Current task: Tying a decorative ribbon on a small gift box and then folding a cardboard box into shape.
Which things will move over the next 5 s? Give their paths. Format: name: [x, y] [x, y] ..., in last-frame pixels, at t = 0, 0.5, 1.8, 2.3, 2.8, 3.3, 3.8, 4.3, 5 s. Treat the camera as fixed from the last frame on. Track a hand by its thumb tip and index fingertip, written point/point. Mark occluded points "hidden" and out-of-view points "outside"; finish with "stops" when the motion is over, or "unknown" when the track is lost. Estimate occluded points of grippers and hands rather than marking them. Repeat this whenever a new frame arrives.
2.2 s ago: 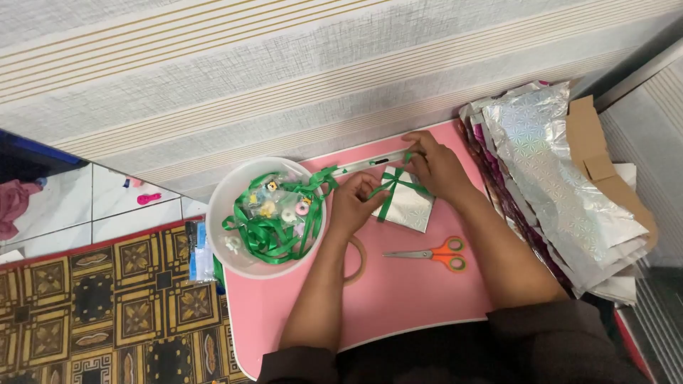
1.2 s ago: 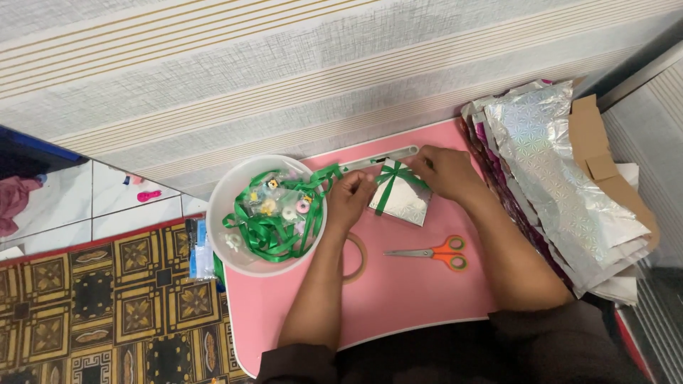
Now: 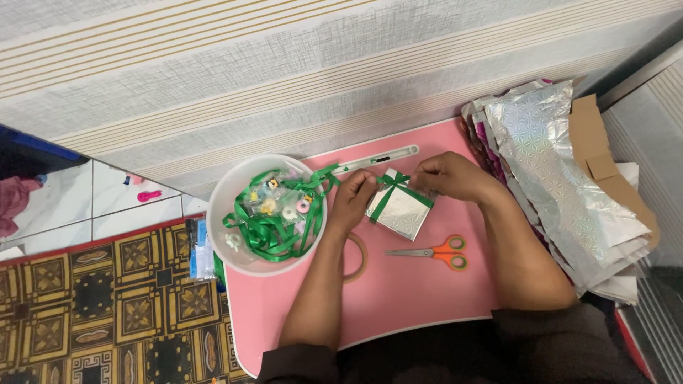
left hand: [373, 179]/[379, 187] [374, 179]/[378, 190] [375, 181]/[377, 174] [379, 184]/[378, 179] [380, 186]/[363, 173] [386, 189]/[356, 147] [385, 185]/[380, 182] stops
right hand: [418, 184]/[417, 190] [414, 182]/[407, 187] [394, 176]/[393, 166] [390, 183]/[389, 177] [389, 188]/[384, 170] [389, 189]/[382, 177] [389, 181]/[393, 177] [395, 185]/[392, 181] [393, 185]/[395, 183]

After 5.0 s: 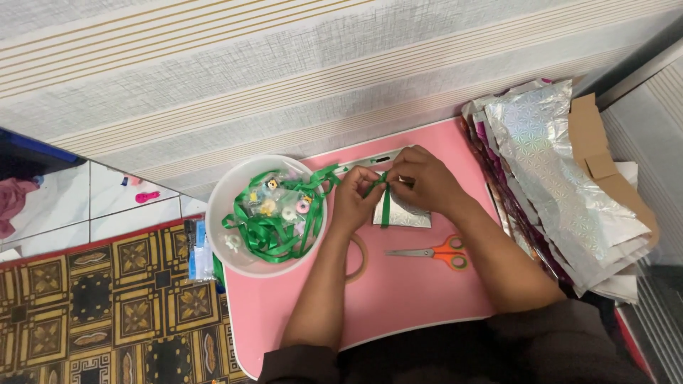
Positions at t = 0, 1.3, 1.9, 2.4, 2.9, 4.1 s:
left hand: [383, 187]/[376, 181] [375, 179]/[378, 180] [374, 178]/[379, 179] [372, 180]/[373, 177] [363, 178]/[370, 172] [368, 179]/[376, 164]
right hand: [392, 185]/[394, 183] [386, 180]/[389, 177] [388, 171]/[391, 169] [396, 168]/[398, 167] [400, 176]/[403, 169] [395, 183]/[391, 170]

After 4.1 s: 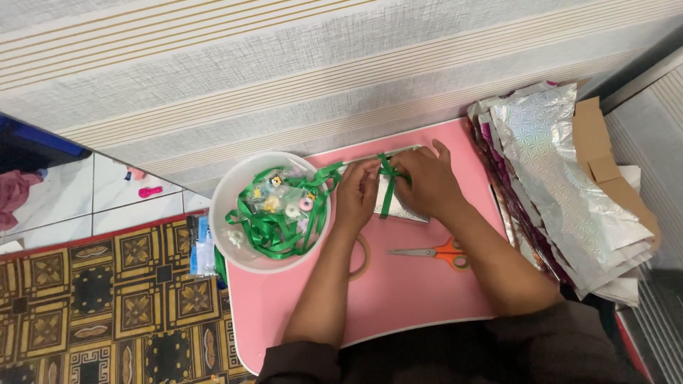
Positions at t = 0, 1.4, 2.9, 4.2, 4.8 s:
left hand: [373, 176]/[381, 161] [386, 165]/[388, 161] [377, 180]/[385, 173] [390, 170]/[394, 163] [384, 170]/[386, 167]
right hand: [399, 180]/[396, 168] [404, 181]/[407, 179] [393, 176]/[398, 167] [400, 166]/[395, 164] [405, 176]/[400, 173]

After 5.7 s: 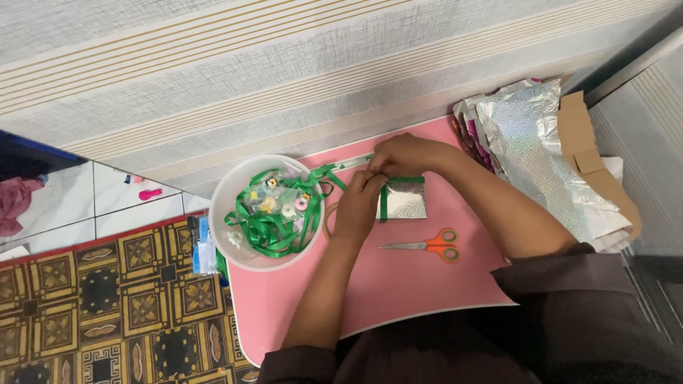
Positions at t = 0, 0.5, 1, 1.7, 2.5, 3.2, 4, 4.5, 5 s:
left hand: [380, 187]/[385, 181] [382, 191]/[387, 187] [388, 195]/[393, 194] [395, 195]/[392, 196] [396, 199]/[394, 201] [377, 178]/[375, 170] [378, 180]/[378, 174] [387, 182]/[383, 175] [391, 184]/[384, 182]
right hand: [383, 174]/[379, 178] [384, 174]/[384, 170] [385, 171]/[380, 170] [389, 166]/[384, 164] [379, 171]/[382, 169] [393, 174]/[389, 164] [397, 171]/[395, 160] [377, 198]/[393, 176] [386, 192]/[395, 178]

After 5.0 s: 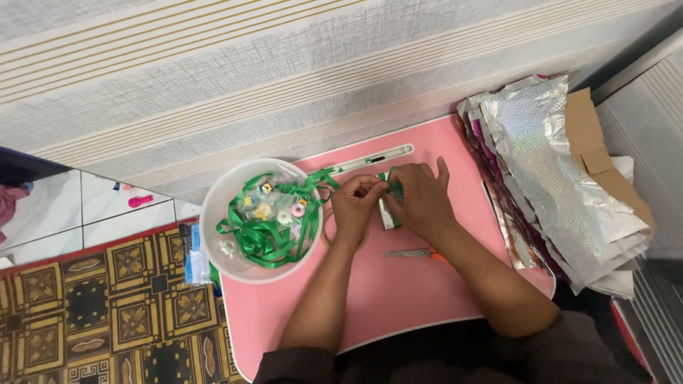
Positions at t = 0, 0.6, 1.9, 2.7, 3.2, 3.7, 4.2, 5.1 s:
left hand: [390, 187]/[383, 184] [378, 182]/[378, 178] [403, 164]/[387, 172] [367, 172]/[371, 165] [382, 179]/[380, 172] [378, 181]/[383, 177] [376, 188]/[391, 184] [381, 183]/[369, 161]
right hand: [386, 195]/[395, 180] [390, 194]/[395, 190] [391, 197]/[393, 193] [413, 163]/[416, 165] [391, 177]/[397, 174] [394, 179]/[389, 169] [402, 178]/[396, 169] [388, 192]/[391, 190]

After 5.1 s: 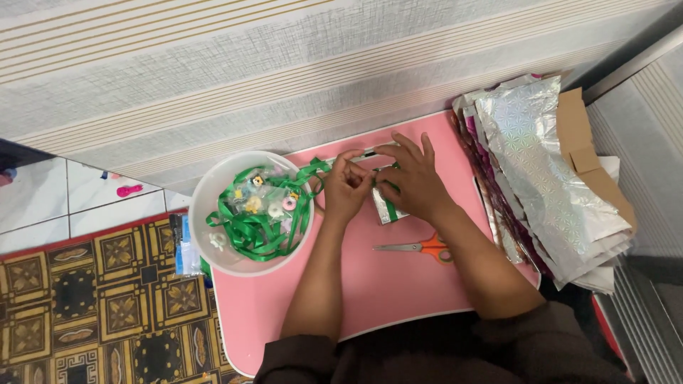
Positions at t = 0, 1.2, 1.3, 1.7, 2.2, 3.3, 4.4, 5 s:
left hand: [373, 176]/[362, 154] [377, 180]/[383, 175] [374, 181]/[382, 168] [375, 181]/[376, 171] [368, 181]/[384, 177] [363, 189]/[370, 154] [360, 181]/[371, 162] [368, 182]/[377, 177]
right hand: [379, 184]/[383, 182] [395, 194]/[402, 189] [396, 186]/[401, 184] [392, 180]/[395, 175] [402, 178]/[397, 174] [405, 176]/[407, 172] [404, 171]/[394, 166] [397, 183]/[397, 176]

